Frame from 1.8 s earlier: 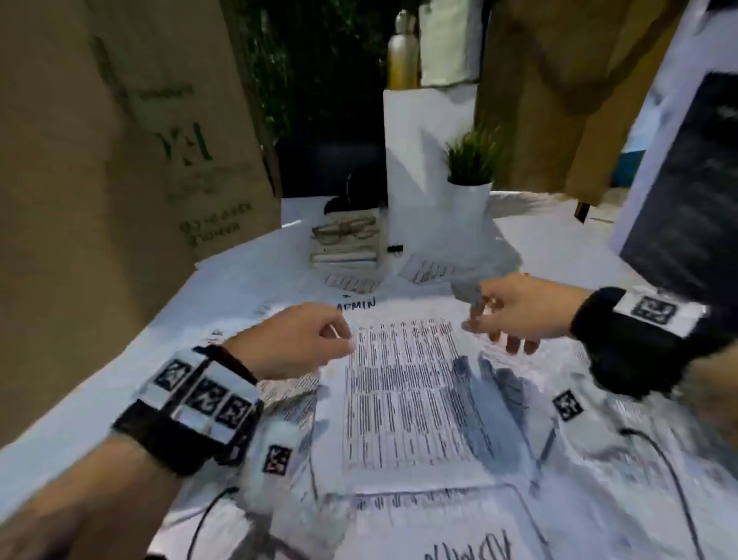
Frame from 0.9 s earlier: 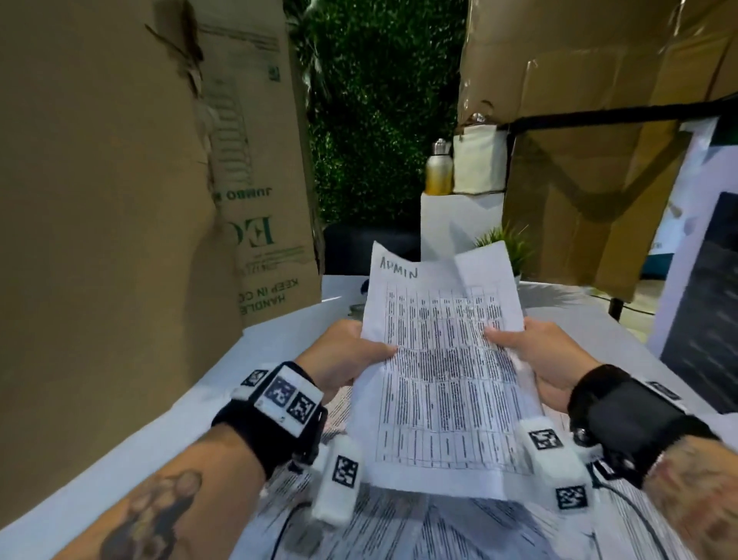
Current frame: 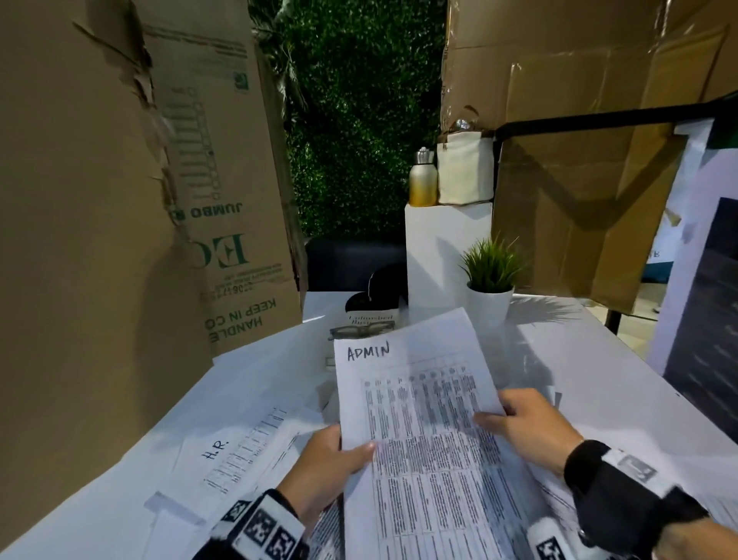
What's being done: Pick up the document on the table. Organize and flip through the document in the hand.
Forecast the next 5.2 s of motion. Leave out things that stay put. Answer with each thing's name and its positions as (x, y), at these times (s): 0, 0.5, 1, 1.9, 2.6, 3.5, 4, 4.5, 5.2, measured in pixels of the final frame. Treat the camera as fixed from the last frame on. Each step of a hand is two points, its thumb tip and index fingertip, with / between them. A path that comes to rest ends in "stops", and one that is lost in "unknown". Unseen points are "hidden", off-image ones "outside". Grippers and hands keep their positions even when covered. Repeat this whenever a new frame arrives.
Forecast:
stack of printed papers marked ADMIN: (429, 450) (473, 420) (358, 432) (460, 460) (477, 307) outside outside outside outside
left hand: (375, 441)/(374, 436) (318, 456)/(318, 440) (287, 382)/(322, 396) (433, 459)/(422, 457) (404, 338)/(403, 324) outside (616, 516)/(566, 467) (576, 549)/(536, 504) (536, 470)/(560, 474)
right hand: (472, 419)/(474, 425) (515, 379)/(506, 391) (415, 395)/(410, 393) (490, 420)/(497, 424) (540, 307)/(539, 264) outside outside outside outside

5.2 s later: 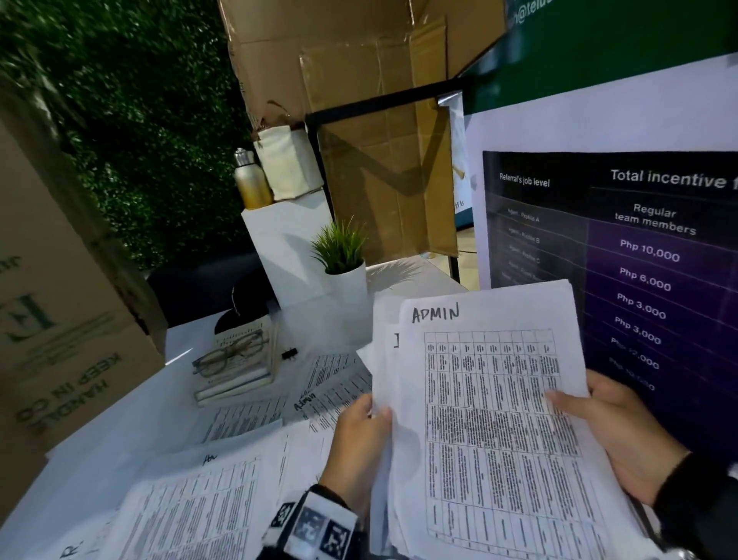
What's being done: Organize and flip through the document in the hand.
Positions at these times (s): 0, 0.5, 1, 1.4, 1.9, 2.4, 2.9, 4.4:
stack of printed papers marked ADMIN: (496, 427) (447, 420) (362, 336) (333, 393) (475, 426) (501, 469) (410, 302) outside
left hand: (388, 414)/(405, 408) (370, 418)/(382, 388) (309, 377)/(286, 354) (281, 407)/(277, 429) (421, 413)/(410, 407) (448, 460)/(391, 408) (320, 346)/(313, 313) outside
right hand: (548, 398)/(535, 378) (491, 389)/(478, 372) (409, 311)/(407, 280) (352, 374)/(366, 350) (501, 378)/(486, 371) (537, 432)/(516, 408) (463, 300)/(460, 261) outside/(232, 543)

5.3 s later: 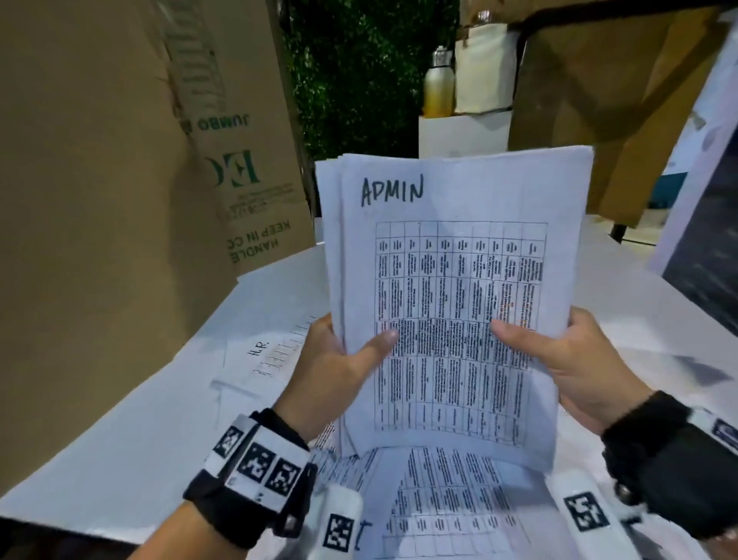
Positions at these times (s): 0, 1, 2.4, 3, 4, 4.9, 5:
stack of printed papers marked ADMIN: (452, 318) (378, 415) (397, 292) (421, 398) (424, 253) (555, 414) (554, 409)
left hand: (400, 332)/(386, 337) (324, 382)/(340, 377) (331, 294)/(291, 255) (365, 383)/(379, 369) (352, 285)/(272, 231) (525, 408)/(480, 377) (516, 401)/(476, 377)
right hand: (499, 329)/(492, 303) (414, 422)/(414, 417) (466, 272)/(469, 251) (453, 362)/(451, 360) (497, 258)/(515, 198) (575, 370)/(590, 370) (575, 369)/(593, 367)

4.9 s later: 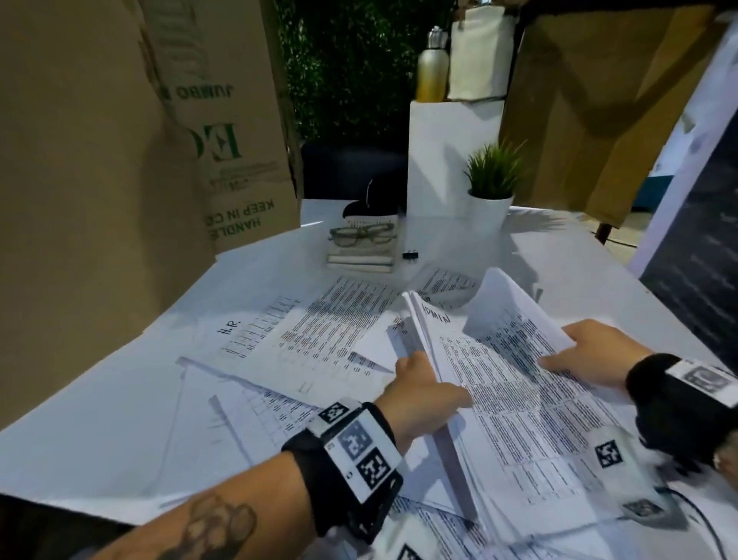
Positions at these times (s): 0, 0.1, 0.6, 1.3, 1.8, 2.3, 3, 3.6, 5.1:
stack of printed papers marked ADMIN: (513, 404) (512, 400) (525, 280) (462, 312) (452, 341) (478, 227) (353, 314) (347, 339) (392, 224)
left hand: (481, 397)/(445, 365) (474, 390)/(441, 366) (436, 287)/(422, 247) (411, 265)/(415, 270) (401, 311)/(403, 315) (392, 231)/(364, 192) (308, 292)/(312, 295) (301, 317)/(303, 317) (319, 219)/(312, 198)
right hand: (538, 363)/(552, 364) (538, 362)/(554, 361) (579, 268)/(595, 226) (502, 305)/(501, 291) (490, 334)/(494, 323) (530, 232)/(572, 166) (391, 308)/(391, 307) (379, 323)/(378, 315) (448, 207)/(450, 196)

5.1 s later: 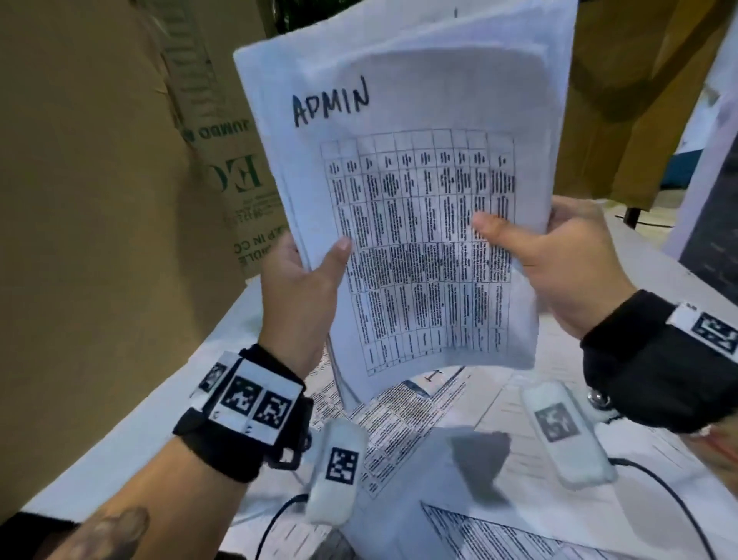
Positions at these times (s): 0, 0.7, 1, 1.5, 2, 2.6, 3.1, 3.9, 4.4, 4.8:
stack of printed papers marked ADMIN: (421, 237) (456, 334) (442, 378) (455, 366) (483, 332) (500, 294) (448, 296) (388, 397) (431, 337) (443, 315)
left hand: (349, 239)/(341, 219) (401, 303)/(410, 300) (394, 353)/(393, 358) (363, 328)/(349, 314) (383, 357)/(388, 339) (386, 365)/(400, 341) (398, 308)/(390, 295) (360, 367)/(352, 375) (378, 325)/(377, 307) (381, 303)/(348, 266)
right hand: (475, 214)/(476, 204) (502, 317)/(495, 310) (486, 360)/(478, 356) (501, 357)/(493, 353) (533, 332)/(520, 333) (560, 282)/(552, 272) (497, 306)/(521, 252) (440, 411)/(439, 395) (481, 337)/(492, 334) (500, 303)/(509, 278)

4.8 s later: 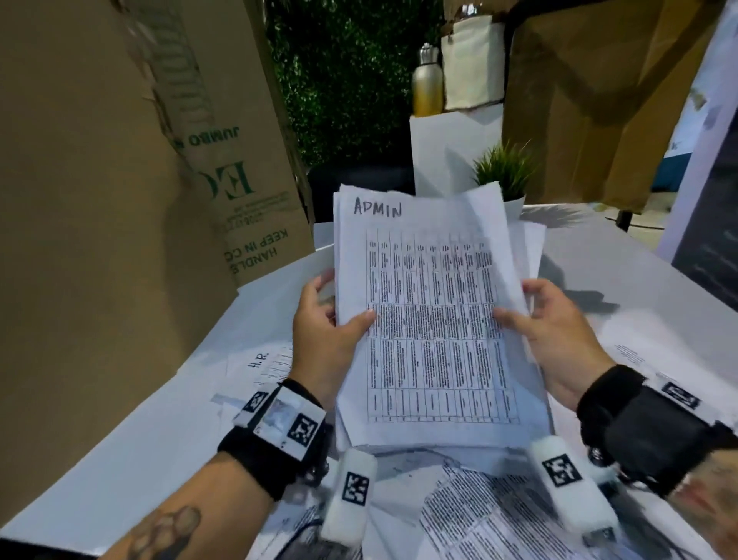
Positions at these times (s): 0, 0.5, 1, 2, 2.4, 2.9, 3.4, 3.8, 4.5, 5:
stack of printed papers marked ADMIN: (436, 323) (453, 303) (529, 344) (563, 367) (593, 280) (578, 290) (568, 293) (572, 284) (606, 244) (598, 262)
printed sheet marked I.T.: hidden hidden hidden hidden hidden (407, 256) (328, 392) stops
left hand: (372, 312)/(339, 275) (405, 306)/(376, 290) (485, 311)/(478, 316) (487, 346)/(496, 339) (489, 282)/(482, 264) (496, 286)/(492, 277) (506, 300)/(494, 313) (512, 278)/(502, 283) (525, 266)/(529, 273) (435, 397)/(400, 348)
right hand: (494, 310)/(502, 284) (483, 299)/(497, 291) (562, 313)/(568, 308) (602, 344)/(601, 334) (669, 273)/(650, 251) (645, 268)/(639, 276) (612, 301)/(622, 266) (613, 285)/(615, 269) (648, 269)/(646, 274) (645, 253)/(661, 274)

